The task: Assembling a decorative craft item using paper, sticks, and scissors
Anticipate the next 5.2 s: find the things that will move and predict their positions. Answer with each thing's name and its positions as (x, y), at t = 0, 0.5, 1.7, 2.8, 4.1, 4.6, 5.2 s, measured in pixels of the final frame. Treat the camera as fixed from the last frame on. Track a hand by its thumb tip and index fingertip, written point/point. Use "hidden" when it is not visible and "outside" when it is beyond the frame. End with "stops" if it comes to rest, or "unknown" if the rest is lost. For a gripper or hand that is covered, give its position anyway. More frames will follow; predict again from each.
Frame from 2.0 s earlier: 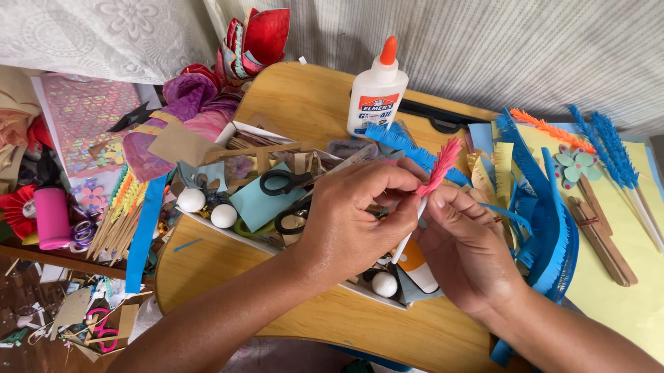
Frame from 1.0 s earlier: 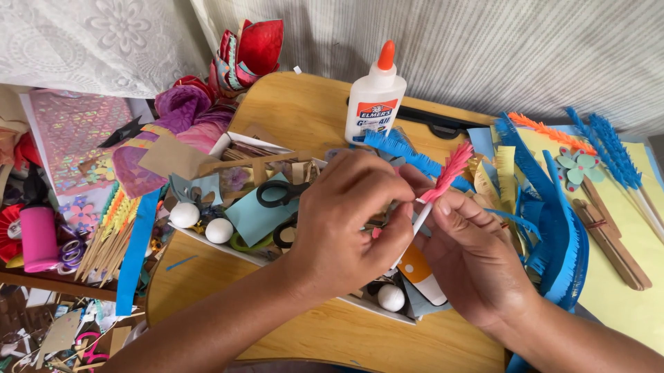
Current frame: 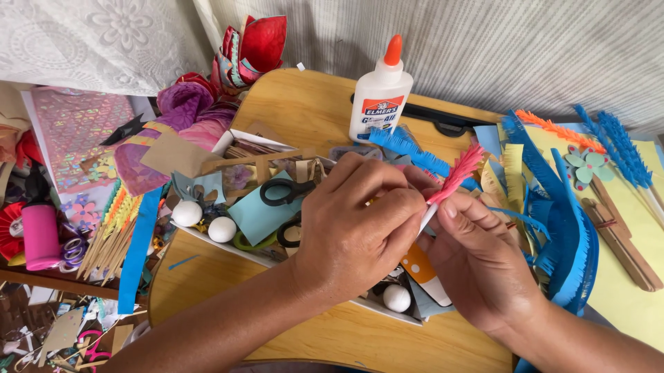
left hand: (417, 185)/(410, 213) (409, 194)/(413, 211) (419, 194)/(416, 203) (431, 195)/(438, 199) (427, 192)/(436, 203) (424, 190)/(426, 206) (431, 195)/(429, 198)
right hand: (448, 208)/(432, 205) (447, 204)/(425, 197) (448, 211)/(434, 202) (452, 212)/(437, 205) (459, 213)/(446, 198) (456, 212)/(441, 194) (457, 209)/(453, 192)

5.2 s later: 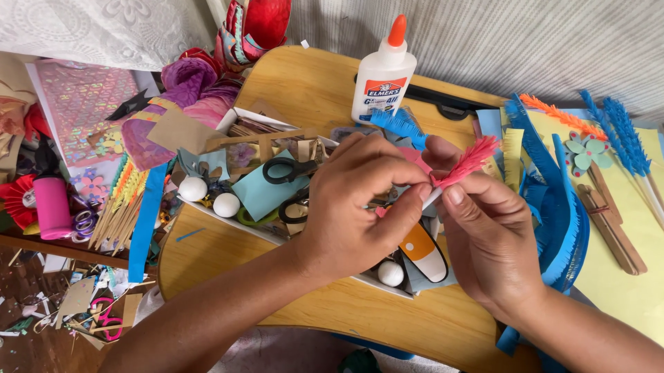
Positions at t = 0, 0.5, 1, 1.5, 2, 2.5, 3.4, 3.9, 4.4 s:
left hand: (425, 182)/(423, 185) (425, 181)/(429, 187) (424, 181)/(425, 188) (417, 182)/(419, 193) (417, 182)/(426, 185) (416, 180)/(413, 198) (419, 182)/(416, 196) (415, 183)/(411, 187) (413, 182)/(415, 176)
right hand: (451, 196)/(448, 179) (444, 194)/(442, 178) (437, 196)/(438, 180) (438, 193)/(431, 179) (438, 192)/(428, 175) (438, 188)/(425, 181) (442, 187)/(429, 187) (444, 187)/(428, 182) (441, 186)/(423, 179)

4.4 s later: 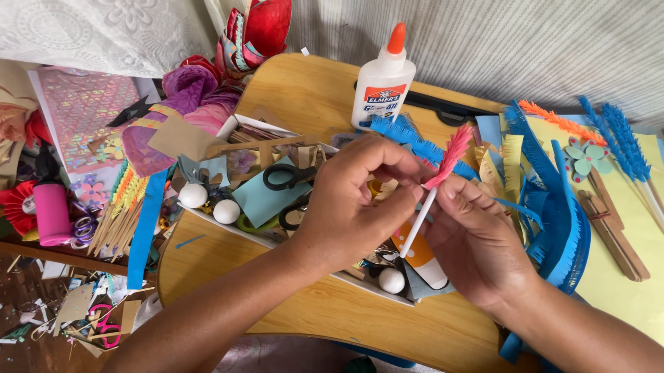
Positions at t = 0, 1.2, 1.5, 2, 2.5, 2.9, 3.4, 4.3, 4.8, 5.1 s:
left hand: (415, 187)/(416, 181) (419, 187)/(423, 185) (428, 200)/(428, 196) (430, 202)/(428, 203) (418, 191)/(419, 204) (425, 197)/(424, 196) (428, 195)/(418, 199) (419, 191)/(416, 194) (417, 193)/(414, 196) (414, 191)/(413, 200)
right hand: (443, 191)/(425, 184) (445, 192)/(435, 191) (448, 189)/(435, 183) (447, 185)/(429, 171) (444, 188)/(428, 181) (440, 194)/(420, 173) (436, 197)/(418, 177) stops

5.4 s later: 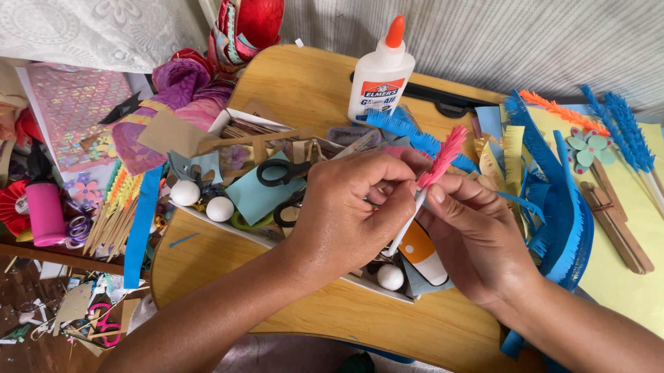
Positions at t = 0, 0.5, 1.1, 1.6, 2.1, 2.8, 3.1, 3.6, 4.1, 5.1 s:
white stick with pink paper fringe: (426, 185) (434, 182) (434, 182) (432, 183) (432, 183) (431, 183) (431, 183) (431, 183) (431, 184) (443, 169)
left hand: (416, 183)/(413, 189) (413, 182)/(412, 192) (413, 177)/(406, 192) (413, 177)/(405, 194) (413, 177)/(405, 192) (412, 180)/(404, 192) (407, 182)/(403, 193) (413, 182)/(404, 191) (415, 182)/(415, 188) (375, 155)/(370, 160)
right hand: (434, 192)/(423, 182) (442, 193)/(435, 180) (442, 193)/(434, 181) (440, 194)/(434, 184) (440, 195)/(428, 184) (438, 195)/(431, 184) (441, 195)/(429, 185) (438, 195)/(427, 185) (437, 195)/(429, 182) (449, 180)/(441, 169)

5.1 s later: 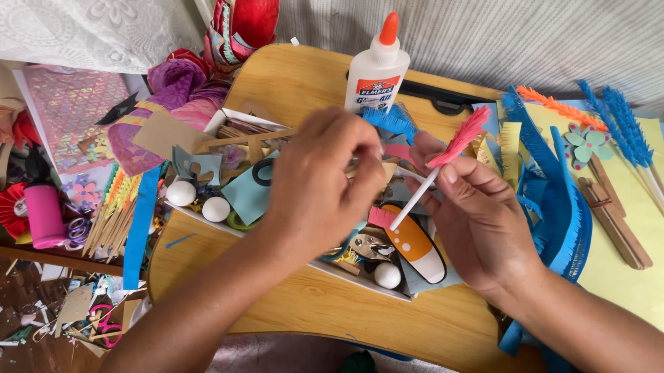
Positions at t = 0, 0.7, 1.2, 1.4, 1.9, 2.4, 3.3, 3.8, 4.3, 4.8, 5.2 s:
white stick with pink paper fringe: (439, 165) (453, 143) (448, 147) (444, 151) (438, 158) (428, 169) (420, 177) stops
left hand: (370, 151)/(365, 156) (372, 225)/(376, 211) (387, 215)/(385, 204) (380, 209)/(386, 205) (393, 181)/(392, 180) (404, 173)/(404, 173) stops
right hand: (445, 176)/(437, 165) (461, 149)/(457, 146) (455, 153)/(449, 152) (451, 158)/(444, 152) (445, 161)/(431, 151) (435, 174)/(420, 171) (429, 184)/(418, 172) stops

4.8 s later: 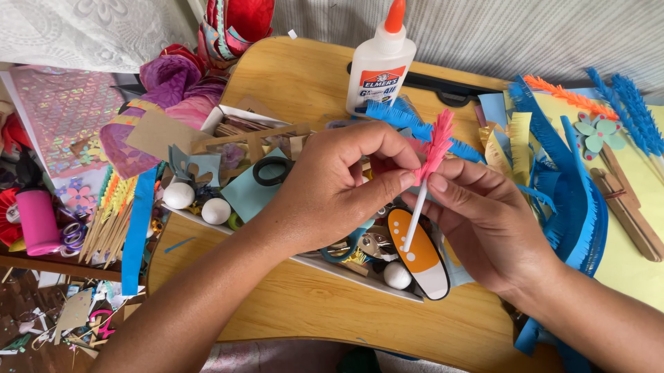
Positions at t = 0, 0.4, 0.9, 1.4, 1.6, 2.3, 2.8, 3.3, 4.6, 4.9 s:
white stick with pink paper fringe: (427, 174) (427, 175) (428, 175) (431, 176) (431, 178) (434, 176) (429, 176) (461, 148) (458, 151) (457, 154)
pink fringed paper strip: (413, 150) (414, 150) (416, 151) (416, 152) (416, 152) (401, 170) (397, 167) (418, 143) stops
left hand: (415, 175)/(414, 174) (414, 171)/(412, 173) (415, 168)/(404, 174) (415, 168)/(406, 175) (412, 167)/(405, 178) (412, 181)/(417, 163) (414, 176)/(416, 159) (449, 211)/(416, 201) (437, 202)/(414, 212) (435, 201)/(417, 212)
right hand: (435, 182)/(422, 170) (438, 182)/(424, 171) (436, 183)/(421, 174) (440, 184)/(429, 181) (441, 184)/(430, 185) (442, 181)/(431, 185) (437, 184)/(427, 183) (468, 157)/(456, 163) (462, 164)/(451, 150) (460, 162)/(449, 162)

